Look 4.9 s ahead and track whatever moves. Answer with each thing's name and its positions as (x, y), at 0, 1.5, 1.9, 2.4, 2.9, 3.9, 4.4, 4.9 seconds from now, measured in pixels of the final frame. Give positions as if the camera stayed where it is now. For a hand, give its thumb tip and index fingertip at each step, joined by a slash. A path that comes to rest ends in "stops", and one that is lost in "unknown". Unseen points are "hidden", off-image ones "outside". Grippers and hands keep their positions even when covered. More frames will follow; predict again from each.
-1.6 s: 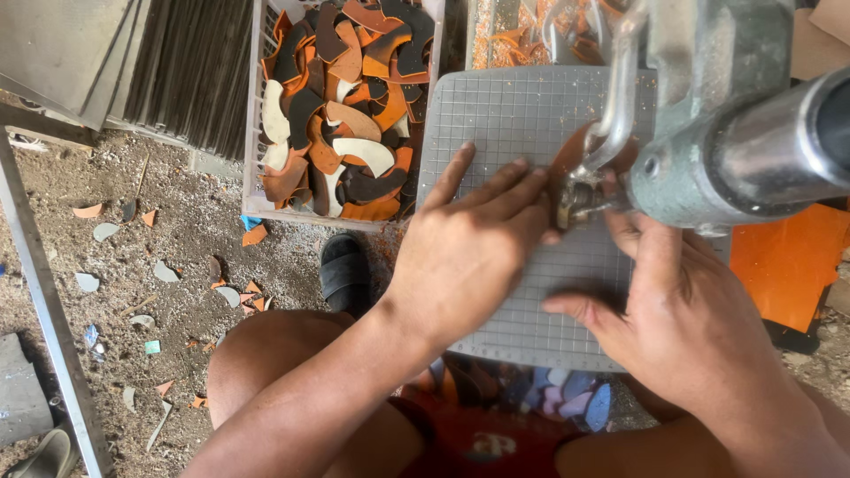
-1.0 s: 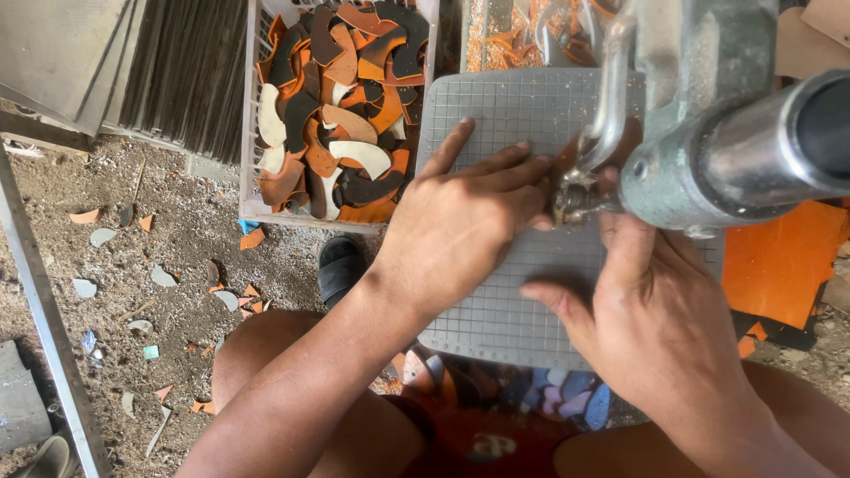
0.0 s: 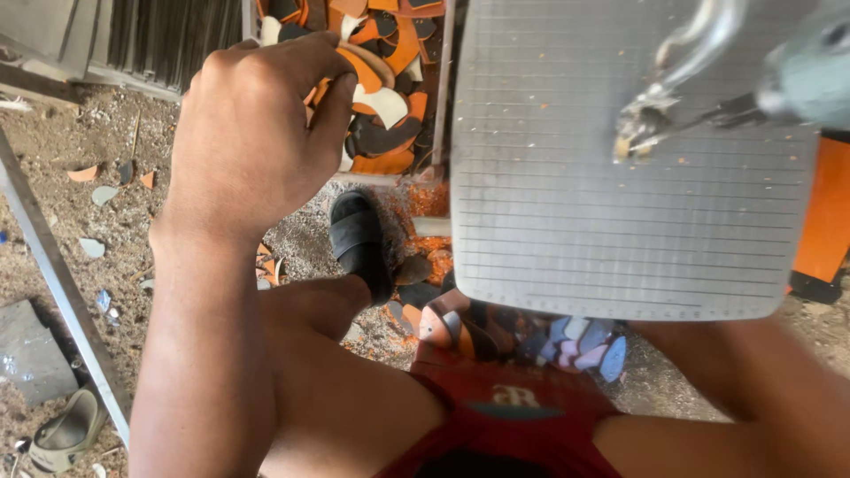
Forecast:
black leather piece with tan back: hidden (637, 243) (628, 217) (628, 212) (627, 212) (626, 201) stops
left hand: (338, 82)/(339, 70) (606, 286)/(598, 232) (619, 248)/(585, 214) (623, 233)/(583, 210) (619, 231)/(583, 217) (599, 202)/(572, 174) (591, 187)/(578, 149) (608, 223)/(570, 191)
right hand: (524, 308)/(536, 270) (677, 316)/(652, 250) (693, 259)/(653, 223) (681, 259)/(647, 222) (694, 248)/(657, 222) (640, 257)/(682, 158) (628, 242)/(680, 156) (650, 256)/(675, 166)

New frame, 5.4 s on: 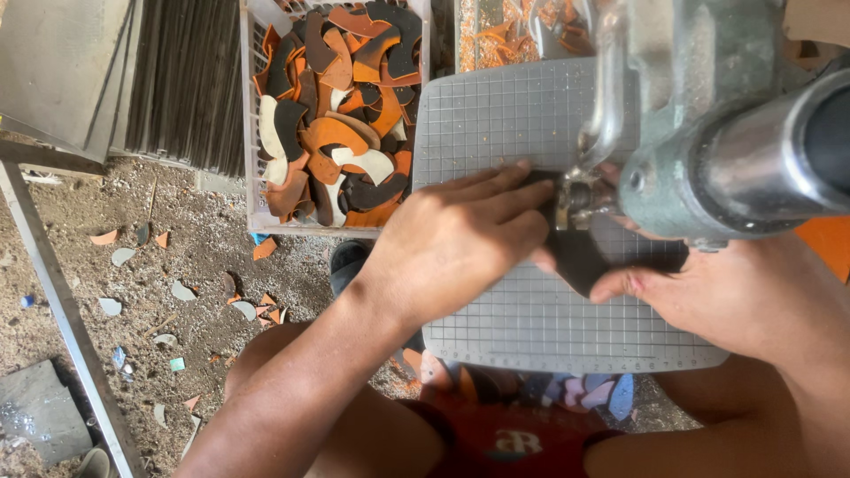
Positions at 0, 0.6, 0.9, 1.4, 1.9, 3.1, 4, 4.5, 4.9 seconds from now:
black leather piece with tan back: (571, 250) (557, 240) (554, 224) (547, 185) (555, 162) (569, 150) (303, 156) stops
left hand: (545, 254)/(522, 227) (530, 227)/(522, 201) (531, 219)/(523, 181) (534, 202)/(519, 145) (537, 260)/(522, 222) (540, 214)/(539, 188) (312, 173)/(303, 152) (289, 189)/(277, 146) (392, 189)/(379, 185)
right hand: (587, 299)/(606, 223) (561, 292)/(610, 213) (558, 282)/(603, 219) (536, 259)/(601, 203) (595, 288)/(664, 203) (587, 266)/(629, 205) (568, 309)/(583, 281) (529, 368)/(529, 350) (637, 350)/(628, 319)

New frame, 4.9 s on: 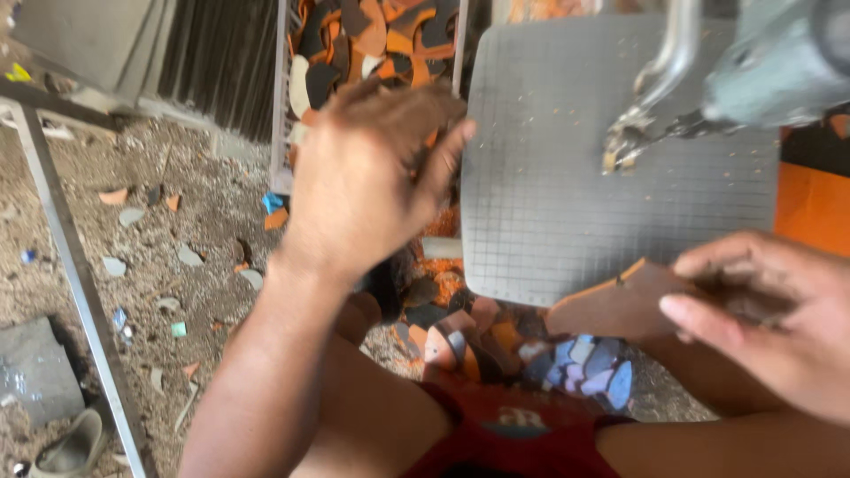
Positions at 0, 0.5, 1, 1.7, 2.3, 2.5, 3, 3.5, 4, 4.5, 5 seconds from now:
brown leather piece: (622, 305) (637, 251) (620, 237) (623, 226) (631, 220) (631, 215) (624, 209) (605, 198) (601, 186) (607, 164) (608, 152)
left hand: (468, 125)/(453, 122) (541, 222)/(524, 213) (619, 296)/(583, 234) (645, 273)/(593, 222) (653, 260)/(598, 216) (635, 262)/(588, 210) (612, 256)/(575, 200) (576, 240)/(588, 167) (571, 214)/(582, 163) (604, 227)/(574, 194) (604, 217)/(578, 180)
right hand: (668, 313)/(659, 285) (669, 280)/(700, 233) (670, 290)/(651, 250) (692, 258)/(664, 247) (682, 237)/(668, 217) (680, 243)/(666, 225) (653, 249)/(661, 218) (636, 239)/(641, 215) (620, 225)/(635, 206) (649, 223)/(650, 198) (638, 219)/(653, 201)

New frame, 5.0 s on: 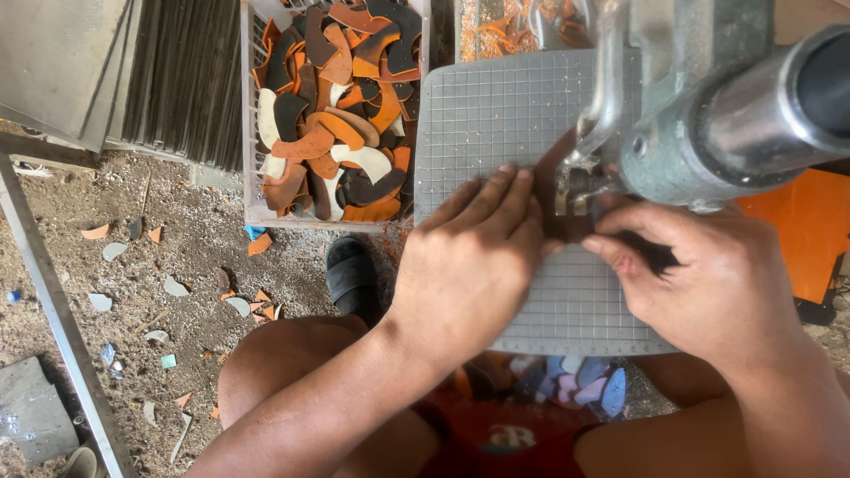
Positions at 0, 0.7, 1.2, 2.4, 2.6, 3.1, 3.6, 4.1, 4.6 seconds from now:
brown leather piece: (551, 179) (558, 157) (561, 146) (355, 97) (347, 108) (329, 135) (311, 162) stops
black rounded leather piece: hidden hidden hidden hidden hidden hidden (567, 282) (574, 263) (589, 258)
left hand: (551, 246)/(524, 208) (536, 211)/(532, 182) (530, 188)/(537, 163) (308, 101)/(293, 57) (300, 141)/(283, 122) (266, 163)/(269, 144) (492, 254)/(466, 228) (536, 297)/(527, 263) (561, 286)/(538, 242)
right hand: (591, 242)/(604, 224) (587, 225)/(608, 211) (597, 216)/(614, 208) (590, 229)/(589, 223) (509, 298)/(511, 296) (480, 324)/(485, 320) (623, 359)/(597, 328) (648, 320)/(611, 299) (672, 290)/(617, 269)

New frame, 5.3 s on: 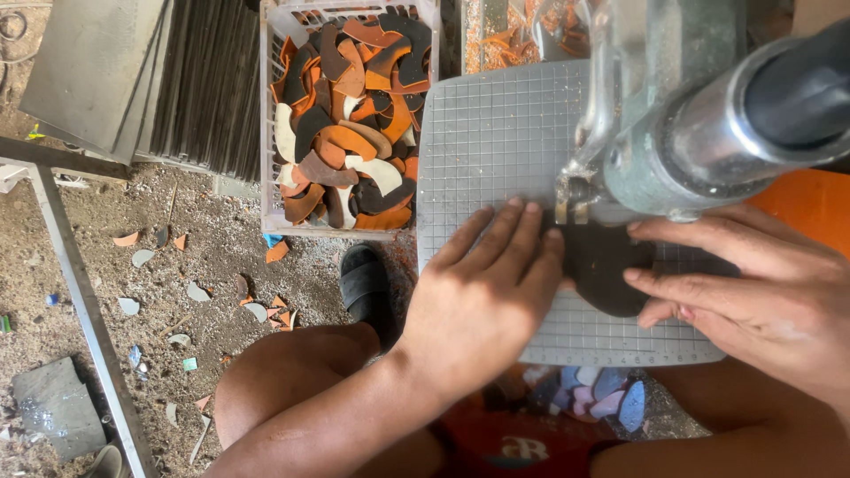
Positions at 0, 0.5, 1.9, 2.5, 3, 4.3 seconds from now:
black rounded leather piece: (598, 263) (598, 261) (581, 250) (559, 237) (560, 229) (566, 181)
left hand: (561, 276)/(545, 234) (560, 266)/(545, 230) (576, 297)/(543, 259) (520, 263)/(526, 224) (578, 291)/(533, 226) (569, 242)/(546, 197)
right hand: (671, 297)/(628, 276) (664, 293)/(632, 270) (627, 298)/(615, 262) (575, 289)/(588, 256) (626, 256)/(616, 240) (601, 258)/(650, 211)

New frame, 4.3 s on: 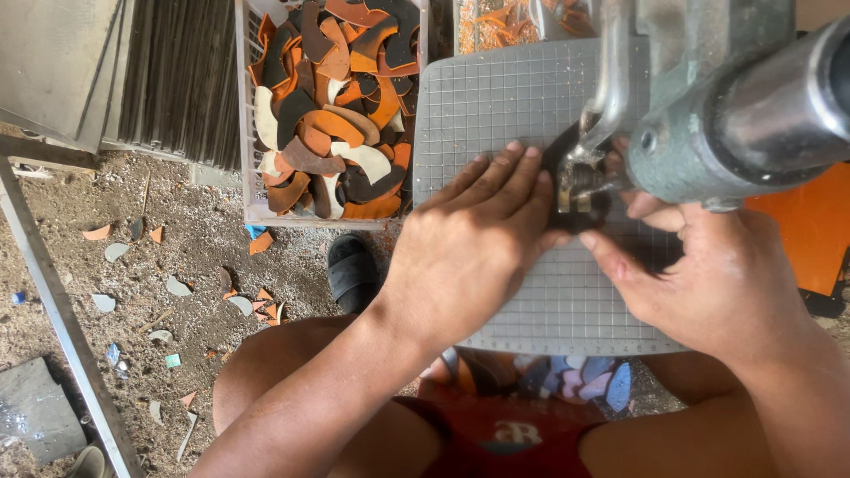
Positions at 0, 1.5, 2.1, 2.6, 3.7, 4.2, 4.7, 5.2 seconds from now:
black rounded leather piece: (560, 166) (573, 125) (439, 34) (376, 98) stops
orange rounded leather piece: hidden hidden hidden hidden hidden (585, 287) (586, 260) (592, 251)
left hand: (563, 229)/(540, 183) (553, 199)/(561, 135) (394, 94)/(391, 52) (306, 153)/(283, 125) (358, 215)/(340, 195) (521, 306)/(521, 274) (593, 316)/(530, 251) (606, 302)/(536, 244)
right hand: (593, 245)/(642, 197) (602, 206)/(620, 180) (597, 209)/(594, 151) (641, 163)/(650, 142) (483, 329)/(483, 319) (610, 277)/(608, 238) (666, 299)/(636, 271) (674, 266)/(637, 249)

